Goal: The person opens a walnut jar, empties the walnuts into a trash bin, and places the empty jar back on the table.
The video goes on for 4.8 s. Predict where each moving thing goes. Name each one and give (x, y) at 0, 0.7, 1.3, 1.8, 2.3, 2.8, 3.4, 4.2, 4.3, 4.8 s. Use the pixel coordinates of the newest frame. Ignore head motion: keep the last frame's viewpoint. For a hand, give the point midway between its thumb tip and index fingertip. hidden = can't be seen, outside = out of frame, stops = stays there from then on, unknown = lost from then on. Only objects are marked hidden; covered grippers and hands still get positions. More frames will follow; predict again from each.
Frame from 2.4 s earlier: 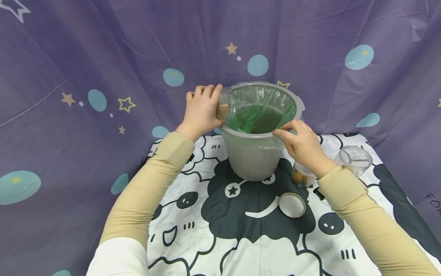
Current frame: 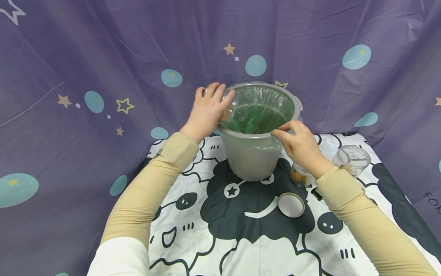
small clear glass jar: (225, 105) (225, 105) (223, 105) (218, 107) (209, 110) (198, 117) (189, 134) (190, 161) (191, 164) (192, 167)
left hand: (224, 101) (219, 100) (215, 102) (212, 107) (204, 111) (195, 119) (185, 135) (186, 160) (186, 162) (187, 165)

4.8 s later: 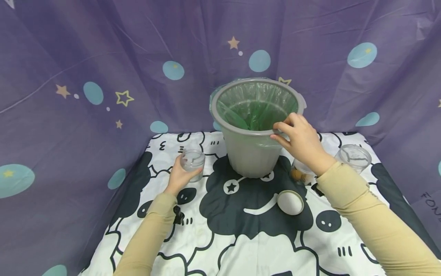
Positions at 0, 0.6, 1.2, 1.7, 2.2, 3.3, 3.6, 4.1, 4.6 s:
left hand: (187, 161) (183, 161) (184, 161) (183, 164) (182, 168) (176, 166) (177, 164) (181, 163) (196, 170)
right hand: (267, 134) (267, 134) (267, 134) (267, 134) (267, 134) (267, 134) (267, 134) (269, 135) (277, 145)

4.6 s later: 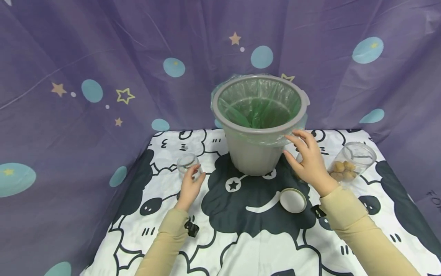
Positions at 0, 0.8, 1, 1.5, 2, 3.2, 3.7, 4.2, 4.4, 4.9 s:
clear plastic jar of walnuts: (307, 172) (307, 172) (307, 172) (313, 165) (312, 163) (283, 189) (276, 194) (272, 193) stops
translucent plastic lid: (308, 164) (308, 164) (308, 164) (314, 161) (313, 158) (275, 186) (266, 191) (263, 190) stops
left hand: (198, 169) (234, 180) (240, 179) (255, 178) (259, 179) (255, 185) (260, 189) stops
right hand: (280, 144) (312, 164) (313, 167) (304, 167) (300, 166) (271, 191) (263, 193) (261, 193) (260, 193) (256, 192)

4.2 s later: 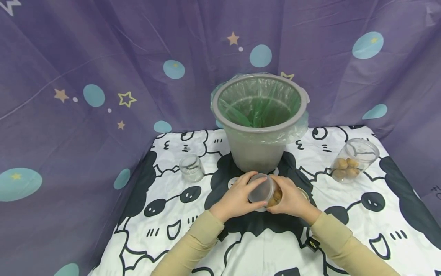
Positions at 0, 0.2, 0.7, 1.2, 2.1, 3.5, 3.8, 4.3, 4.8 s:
clear plastic jar of walnuts: (269, 192) (269, 192) (267, 192) (265, 193) (263, 189) (261, 194) (262, 194) stops
translucent plastic lid: (261, 189) (260, 189) (259, 189) (257, 189) (255, 182) (252, 190) (252, 191) (251, 195) (250, 195)
left hand: (261, 191) (261, 191) (260, 190) (258, 187) (255, 178) (254, 189) (255, 196) (251, 201) (253, 194)
right hand: (263, 192) (262, 192) (258, 191) (255, 193) (252, 190) (252, 193) (254, 194) stops

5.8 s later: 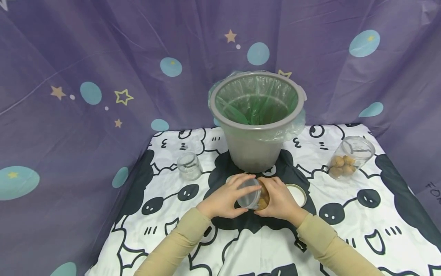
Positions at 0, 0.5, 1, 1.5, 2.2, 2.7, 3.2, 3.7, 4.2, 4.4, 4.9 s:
translucent plastic lid: (249, 193) (249, 192) (249, 191) (249, 194) (249, 193) (248, 195) (246, 196) (245, 196) (241, 191) (237, 188) (225, 185)
left hand: (249, 199) (250, 192) (248, 186) (251, 202) (247, 185) (249, 201) (247, 200) (245, 196) (239, 190) (234, 188) (222, 184)

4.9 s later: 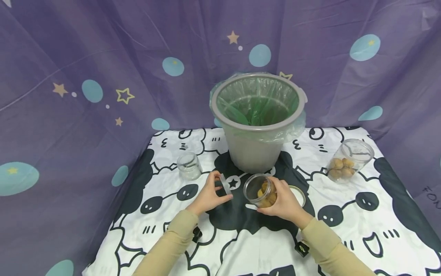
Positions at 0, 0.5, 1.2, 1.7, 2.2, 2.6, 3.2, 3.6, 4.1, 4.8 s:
clear plastic jar of walnuts: (261, 191) (264, 191) (264, 190) (264, 191) (265, 191) (266, 191) (268, 190) (272, 191) (276, 189) (279, 186)
translucent plastic lid: (225, 186) (221, 186) (216, 188) (214, 193) stops
left hand: (222, 185) (216, 184) (211, 184) (209, 190) (209, 193) (210, 193) (206, 179) (208, 161) (217, 139) (228, 128)
right hand: (256, 194) (259, 194) (260, 193) (259, 194) (260, 194) (262, 194) (264, 194) (267, 193) (272, 192) (275, 189)

